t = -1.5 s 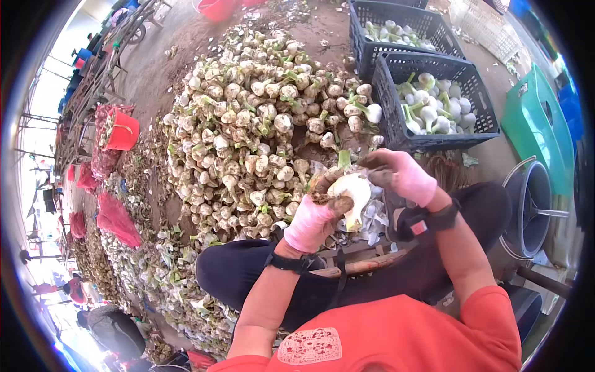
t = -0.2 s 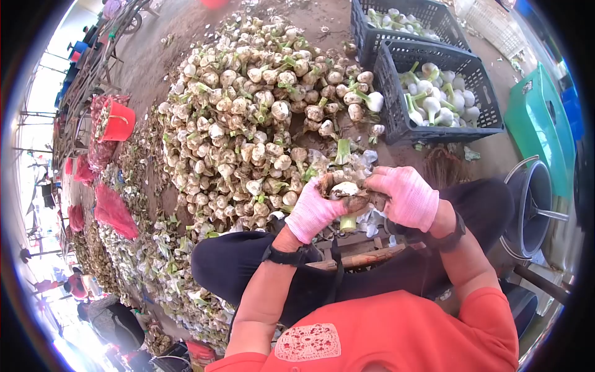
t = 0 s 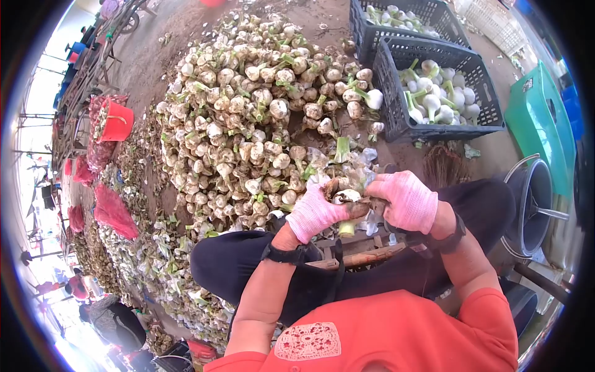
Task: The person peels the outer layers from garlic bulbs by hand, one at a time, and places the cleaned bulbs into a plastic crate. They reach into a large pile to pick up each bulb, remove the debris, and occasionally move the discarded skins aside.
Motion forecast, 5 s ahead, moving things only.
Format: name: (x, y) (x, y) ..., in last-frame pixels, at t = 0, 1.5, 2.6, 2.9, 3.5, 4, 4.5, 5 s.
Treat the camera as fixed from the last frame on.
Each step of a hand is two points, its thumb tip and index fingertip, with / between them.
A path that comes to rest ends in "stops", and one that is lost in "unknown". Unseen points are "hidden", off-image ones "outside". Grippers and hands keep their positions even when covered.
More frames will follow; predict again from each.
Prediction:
garlic bulb: (348, 198) (359, 169) hidden hidden hidden hidden hidden hidden
peeled white garlic bulb: (374, 98) (374, 98) (414, 54) hidden hidden hidden hidden hidden
garlic bulb: hidden hidden (340, 123) (340, 123) (316, 145) (324, 162) (332, 163) (334, 172)
left hand: (366, 212)/(358, 191) (373, 175)/(363, 158) (348, 170)/(343, 159) (340, 176)/(335, 164) (292, 152)/(306, 136) (309, 170)/(312, 149) (332, 170)/(326, 147) (305, 156)/(344, 163)
right hand: (384, 207)/(370, 193) (362, 162)/(371, 140) (407, 63)/(408, 52) (354, 130)/(354, 118) (327, 124)/(317, 107) (333, 152)/(322, 135) (357, 160)/(342, 139) (366, 163)/(355, 153)

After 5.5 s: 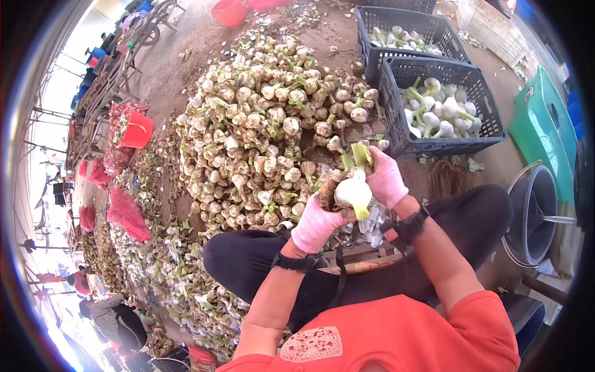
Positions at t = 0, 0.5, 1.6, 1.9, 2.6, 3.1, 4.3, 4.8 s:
garlic bulb: (352, 193) (345, 188) (337, 185) (411, 115) hidden hidden hidden hidden
garlic bulb: (334, 143) (334, 143) (334, 143) (334, 143) (330, 164) (311, 168) (325, 174) (330, 184)
left hand: (359, 213)/(347, 175) (353, 202)/(341, 173) (329, 188)/(327, 182) (330, 194)/(333, 188) (334, 205)/(325, 189) (320, 182)/(300, 160) (315, 174)/(313, 166) (341, 192)/(325, 168)
right hand: (364, 169)/(363, 151) (367, 182)/(356, 168) (343, 204)/(342, 167) (396, 143)/(390, 135) (338, 163)/(342, 155) (320, 158)/(312, 147) (357, 176)/(341, 157) (354, 173)/(347, 158)

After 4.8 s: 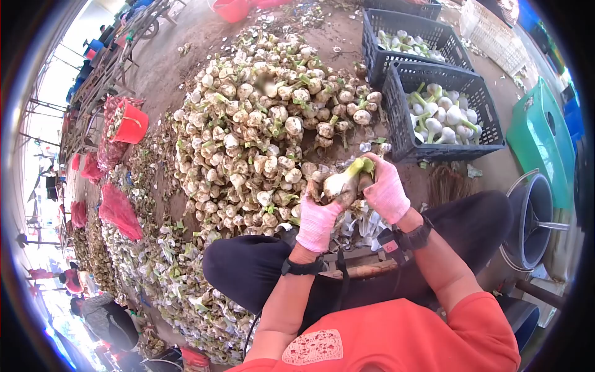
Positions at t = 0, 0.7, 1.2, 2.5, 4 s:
garlic bulb: (339, 187) (358, 181) (350, 179) (346, 175) hidden
garlic bulb: (325, 129) (325, 129) (325, 129) (325, 129) (321, 170)
left hand: (352, 195)/(334, 171) (358, 198)/(350, 172) (344, 191)/(345, 171) (340, 200)/(341, 186) (325, 185)/(306, 162)
right hand: (364, 177)/(357, 161) (376, 181)/(369, 170) (373, 182)/(366, 167) (363, 186)/(349, 162) (320, 148)/(308, 134)

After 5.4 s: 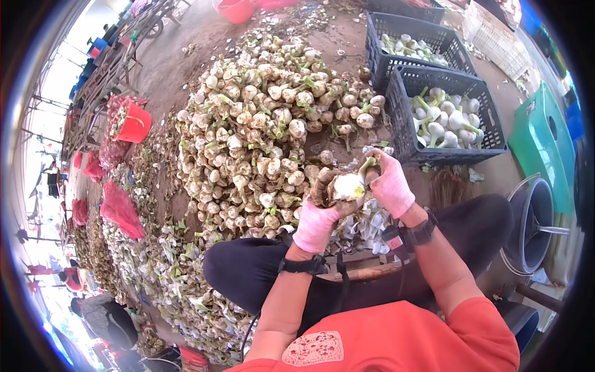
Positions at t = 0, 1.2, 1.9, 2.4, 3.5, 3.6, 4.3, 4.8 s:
garlic bulb: (347, 187) (355, 198) (356, 204) (355, 193) (395, 147) (438, 109) hidden hidden
garlic bulb: (365, 121) (365, 121) (365, 121) (365, 121) (365, 121) (365, 121) (361, 133) (303, 169)
left hand: (357, 205)/(343, 174) (332, 190)/(350, 180) (344, 193)/(353, 186) (360, 207)/(351, 181) (340, 188)/(334, 176) (339, 194)/(334, 180) (339, 193)/(335, 184) (320, 181)/(298, 162)
right hand: (369, 174)/(363, 164) (384, 186)/(367, 175) (375, 192)/(373, 178) (375, 191)/(370, 177) (398, 154)/(392, 137) (411, 124)/(403, 116) (362, 136)/(369, 134) (320, 167)/(308, 159)

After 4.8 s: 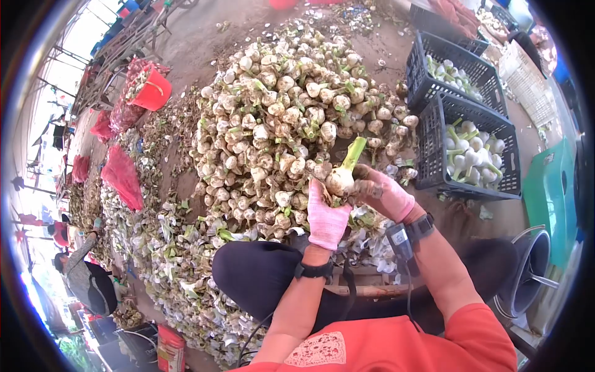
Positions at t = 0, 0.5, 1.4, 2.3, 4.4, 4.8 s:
garlic bulb: (340, 181) (357, 204) (373, 205) (373, 219) (465, 159) hidden
bunch of garlic skins: (367, 237) (367, 237) (367, 237) (367, 237) (367, 237) (377, 201)
left hand: (353, 196)/(334, 171) (370, 215)/(349, 187) (367, 205)/(365, 188) (373, 210)/(362, 179) (316, 194)/(307, 179) (292, 197)/(282, 183)
right hand: (360, 183)/(346, 171) (373, 189)/(364, 175) (397, 204)/(388, 195) (396, 205)/(387, 203) (440, 175)/(436, 162) (342, 214)/(344, 192)

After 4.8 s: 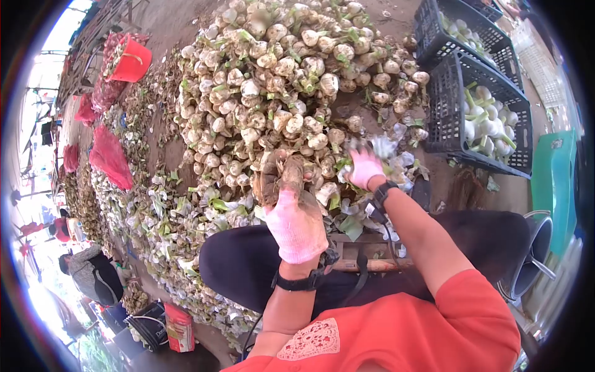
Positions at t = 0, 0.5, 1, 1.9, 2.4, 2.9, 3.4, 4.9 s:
bunch of garlic skins: (383, 163) (392, 181) (389, 191) (394, 227) stops
garlic bulb: hidden hidden hidden (392, 192) (378, 183) (381, 185) (405, 200) (388, 189)
left hand: (292, 171)/(277, 153) (285, 175)/(272, 155) (318, 171)/(303, 151) (384, 209)/(388, 173) (394, 204)/(377, 165) (376, 185)/(380, 165) (391, 209)/(394, 178) (386, 203)/(383, 176)
right hand: (347, 178)/(349, 153) (380, 214)/(374, 207) (360, 227)/(357, 221) (404, 182)/(387, 165) (398, 177)/(388, 167) (402, 183)/(393, 168) (411, 165)/(404, 148) (406, 199)/(405, 185)

